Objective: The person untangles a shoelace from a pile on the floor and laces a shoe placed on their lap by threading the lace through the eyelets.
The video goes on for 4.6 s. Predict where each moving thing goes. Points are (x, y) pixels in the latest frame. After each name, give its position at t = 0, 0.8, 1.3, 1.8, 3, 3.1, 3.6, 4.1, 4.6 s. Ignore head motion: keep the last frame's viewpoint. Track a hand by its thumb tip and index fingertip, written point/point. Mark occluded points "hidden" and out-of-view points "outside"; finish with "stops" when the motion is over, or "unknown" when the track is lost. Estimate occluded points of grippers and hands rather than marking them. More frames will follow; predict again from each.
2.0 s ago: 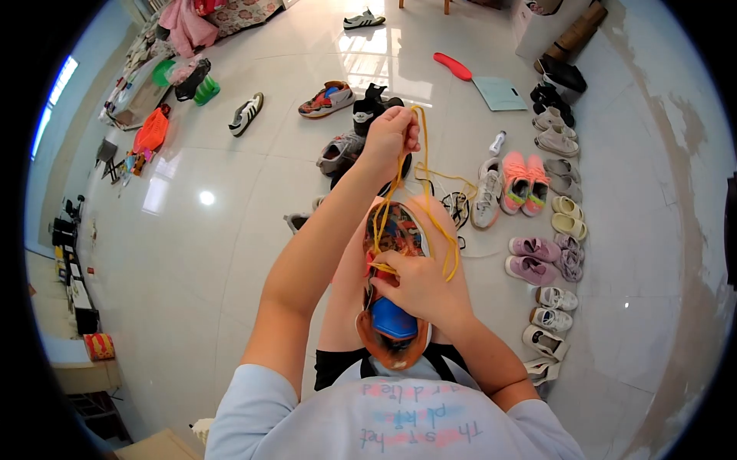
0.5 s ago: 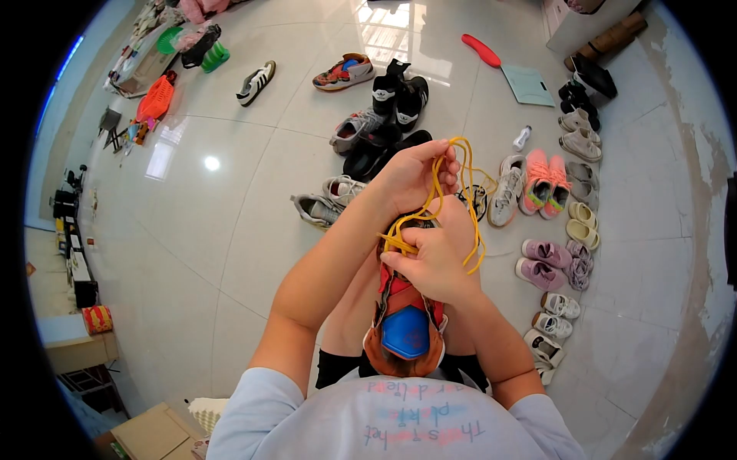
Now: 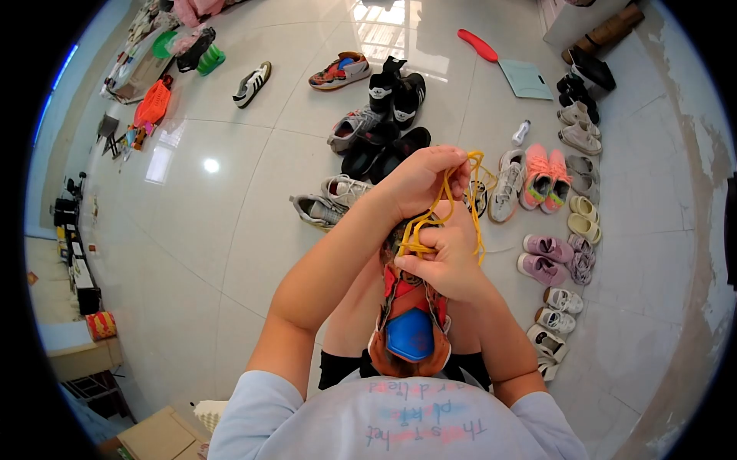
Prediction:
yellow shoelace: (443, 201) (437, 205) (445, 211) (448, 204) (444, 194) (436, 185) (448, 196) (429, 178) (432, 185)
left hand: (462, 153)/(464, 171) (459, 155)/(459, 173) (458, 153)/(458, 170) (462, 154)/(461, 168) (451, 146)/(456, 161) (443, 140)/(449, 154) (451, 93)/(467, 123) (415, 91)/(422, 100) (417, 96)/(427, 107)
right hand: (401, 261)/(407, 258) (400, 286)/(404, 274) (473, 252)/(482, 244) (426, 279)/(428, 279) (398, 279)/(401, 270) (448, 242)/(452, 234) (431, 258)/(430, 233) (408, 247)/(406, 245) (436, 229)/(434, 234)

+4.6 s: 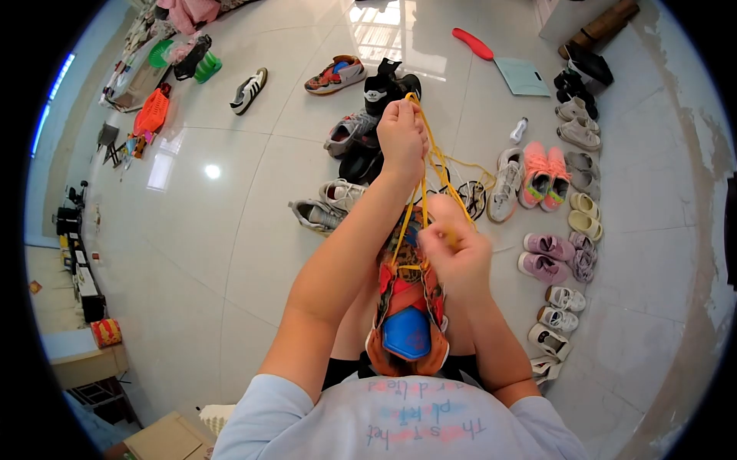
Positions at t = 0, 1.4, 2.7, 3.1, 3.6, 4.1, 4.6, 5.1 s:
yellow shoelace: (423, 190) (426, 198) (432, 203) (433, 207) (439, 205) (440, 207) (418, 196) (410, 197)
left hand: (406, 100)/(416, 111) (424, 110)/(430, 122) (442, 118)/(449, 132) (456, 126)/(460, 143) (466, 135)/(468, 151) (463, 132)/(467, 149) (412, 99)/(418, 111) (388, 94)/(399, 107)
right hand: (427, 234)/(425, 239) (405, 284)/(410, 266) (475, 231)/(475, 250) (423, 261)/(434, 266) (438, 256)/(444, 268) (450, 253)/(450, 264) (406, 282)/(411, 273) (412, 277)/(413, 263)

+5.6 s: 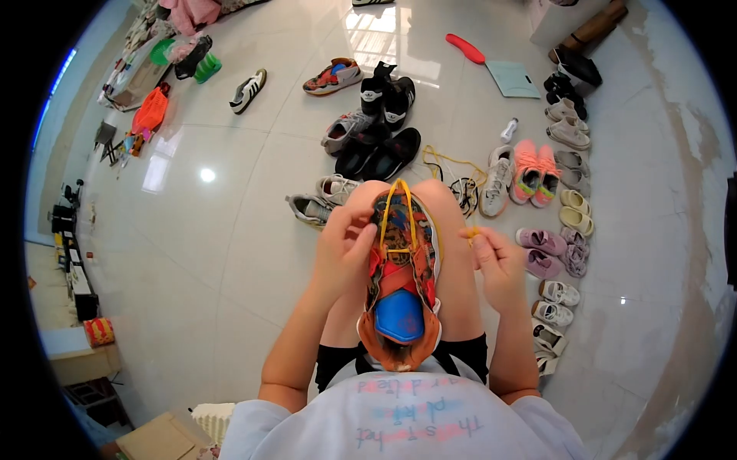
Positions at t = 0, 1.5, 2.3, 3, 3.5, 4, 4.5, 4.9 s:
yellow shoelace: (402, 207) (403, 201) (410, 208) (383, 244) (368, 240) (350, 242) (389, 252) (400, 244)
left hand: (368, 227)/(370, 213) (386, 174)/(387, 173) (298, 203)/(298, 195) (395, 256)/(415, 246) (199, 230)/(220, 231) (186, 232)/(197, 215) (373, 265)/(370, 251) (381, 258)/(382, 250)
right hand: (475, 237)/(464, 233) (455, 238)/(454, 231) (559, 198)/(552, 185) (420, 261)/(411, 259) (463, 235)/(465, 227) (393, 297)/(396, 274) (415, 263)/(421, 250) (422, 264)/(425, 252)

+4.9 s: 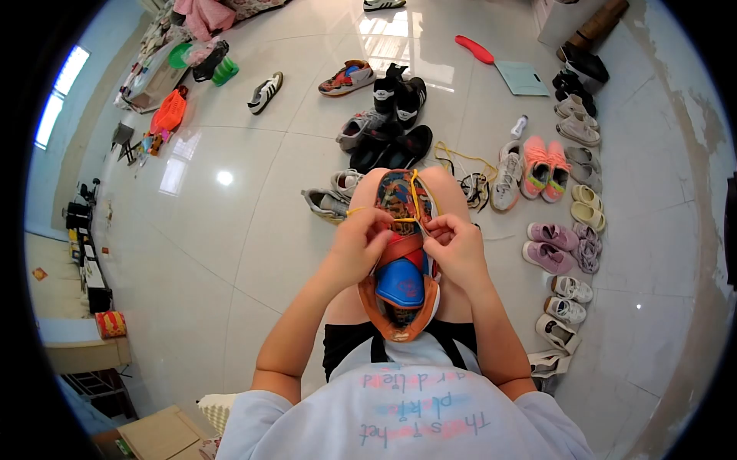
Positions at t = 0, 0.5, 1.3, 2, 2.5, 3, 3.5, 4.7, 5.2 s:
yellow shoelace: (405, 219) (397, 220) (378, 202) (366, 235) (393, 249) (422, 216) (414, 216) (423, 205) (426, 205)
left hand: (387, 232)/(388, 225) (357, 215)/(356, 202) (259, 216)/(264, 238) (281, 178)/(297, 190) (302, 193)/(280, 170) (400, 246)/(406, 240) (406, 241)/(403, 238) (419, 238)/(415, 237) (417, 237)/(417, 234)
right hand: (427, 239)/(430, 229) (426, 242)/(430, 234) (479, 193)/(468, 205) (385, 268)/(380, 268) (434, 257)/(427, 247) (411, 253)/(421, 249) (429, 251)/(442, 237) (435, 251)/(434, 237) (434, 241)/(434, 235)

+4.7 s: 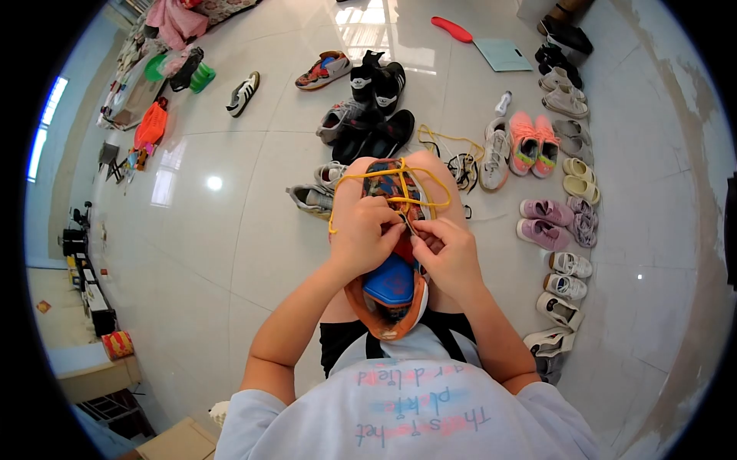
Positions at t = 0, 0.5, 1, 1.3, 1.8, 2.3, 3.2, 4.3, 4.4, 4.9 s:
yellow shoelace: (402, 193) (405, 193) (405, 193) (405, 192) (409, 191) (407, 189) (422, 205) (413, 216) (414, 219) (427, 219)
left hand: (400, 229)/(396, 227) (399, 227)/(398, 224) (404, 226)/(401, 221) (402, 225)/(392, 225) (401, 225)/(399, 218) (402, 227)/(395, 223) (403, 224)/(402, 221) (387, 226)/(386, 181) (382, 223)/(378, 177) (377, 221)/(376, 198)
right hand: (419, 240)/(417, 226) (417, 230)/(417, 223) (418, 227)/(417, 224) (415, 220)/(415, 220) (491, 209)/(488, 206) (414, 221)/(417, 219) (484, 215)/(487, 206) (422, 230)/(421, 216) (431, 222)/(430, 215) (503, 212)/(500, 211)

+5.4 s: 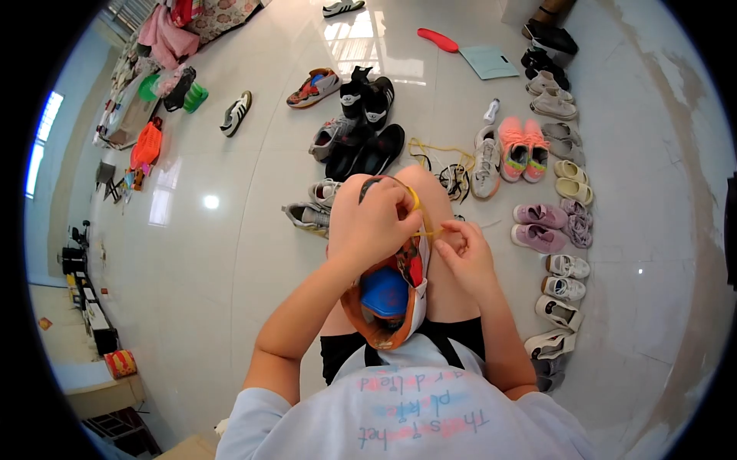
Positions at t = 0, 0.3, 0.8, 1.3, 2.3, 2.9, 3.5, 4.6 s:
yellow shoelace: (417, 212) (455, 233) (418, 273) (406, 241) (406, 240) (421, 245) (397, 238) (432, 241)
left hand: (416, 213)/(405, 210) (438, 288)/(427, 282) (314, 305)/(333, 326) (412, 311)/(427, 268) (353, 267)/(358, 255) (409, 313)/(423, 294) (368, 263)/(357, 246) (357, 246)/(359, 242)
right hand: (442, 241)/(445, 227) (470, 213)/(456, 225) (544, 198)/(533, 192) (453, 288)/(445, 308) (479, 220)/(476, 210) (451, 185)/(429, 189) (394, 200)/(389, 188) (373, 247)/(376, 244)

